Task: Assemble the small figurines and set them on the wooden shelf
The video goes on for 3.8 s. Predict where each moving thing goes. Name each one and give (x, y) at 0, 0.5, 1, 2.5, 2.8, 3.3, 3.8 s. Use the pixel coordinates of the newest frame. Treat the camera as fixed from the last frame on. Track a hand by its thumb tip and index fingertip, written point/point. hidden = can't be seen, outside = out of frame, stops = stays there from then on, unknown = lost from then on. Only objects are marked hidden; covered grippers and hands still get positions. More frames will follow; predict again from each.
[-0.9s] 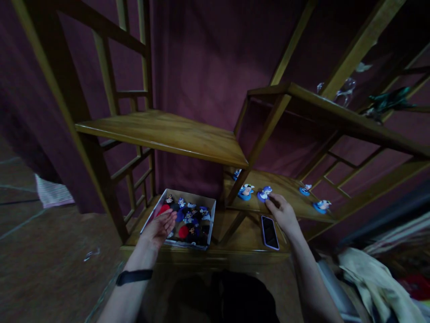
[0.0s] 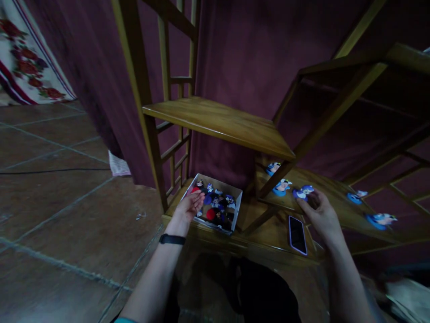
purple figurine on round base: hidden hidden hidden (219, 204) (225, 201) (227, 196) (223, 198)
left hand: (200, 195)/(200, 191) (198, 195)/(198, 191) (190, 193)/(190, 189) (212, 200)/(210, 198) (212, 201)/(210, 197) (217, 201)/(216, 200) (218, 199)/(216, 201)

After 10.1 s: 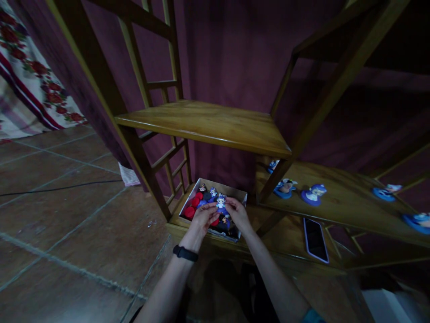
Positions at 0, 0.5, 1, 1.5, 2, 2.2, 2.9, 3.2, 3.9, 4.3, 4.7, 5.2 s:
purple figurine on round base: (221, 203) (221, 204) (222, 203) (222, 203) (223, 203) (222, 204) (224, 208) (232, 222) (380, 207) (340, 195) (340, 196) (348, 198)
left hand: (218, 208)/(217, 204) (221, 209)/(217, 207) (219, 208)/(218, 205) (218, 209)/(216, 204) (220, 208)/(217, 204) (220, 208)/(218, 205) (215, 213)/(214, 208) (207, 217)/(207, 210) (210, 217)/(212, 208) (208, 213)/(210, 208) stops
right hand: (226, 205)/(225, 200) (223, 208)/(222, 202) (225, 206)/(224, 201) (226, 205)/(225, 199) (226, 203)/(224, 199) (225, 204)/(223, 199) (224, 210)/(224, 204) (232, 229)/(230, 220) (388, 211)/(388, 199) (341, 198)/(341, 189) (344, 201)/(344, 190) (362, 207)/(367, 191)

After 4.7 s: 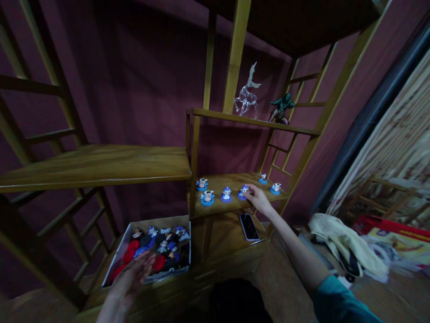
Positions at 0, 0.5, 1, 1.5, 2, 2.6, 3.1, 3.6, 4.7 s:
left hand: (147, 260)/(149, 253) (148, 257)/(148, 251) (132, 259)/(131, 252) (114, 260)/(112, 255) (112, 258)/(111, 254) (106, 259)/(103, 256) (98, 264)/(95, 258) (100, 262)/(97, 257) (156, 249)/(152, 246)
right hand: (244, 195)/(243, 188) (249, 194)/(249, 184) (188, 269)/(179, 272) (170, 246)/(165, 237) (164, 253)/(164, 247) (156, 237)/(152, 236) (152, 251)/(148, 250) (161, 243)/(157, 245) (161, 252)/(158, 253)

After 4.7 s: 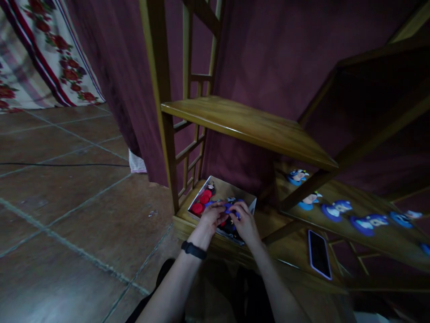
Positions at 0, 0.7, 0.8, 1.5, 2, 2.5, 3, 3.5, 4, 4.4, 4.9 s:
purple figurine on round base: (232, 210) (241, 204) (242, 203) (237, 205) stops
right hand: (231, 214)/(229, 212) (243, 207)/(245, 201) (243, 207)/(245, 200) (237, 209)/(236, 200) stops

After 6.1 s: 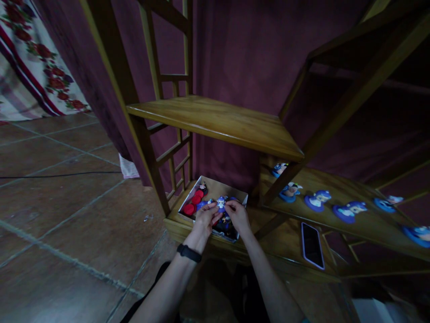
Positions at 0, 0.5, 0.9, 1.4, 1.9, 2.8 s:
left hand: (219, 208)/(216, 205) (220, 208)/(217, 204) (220, 208)/(216, 205) (220, 205)/(219, 201) (215, 204)/(213, 203) (212, 202)/(211, 204)
right hand: (226, 206)/(224, 206) (224, 207)/(223, 202) (223, 209)/(222, 204) (226, 207)/(224, 200) (224, 206)/(229, 191) (235, 202)/(244, 186)

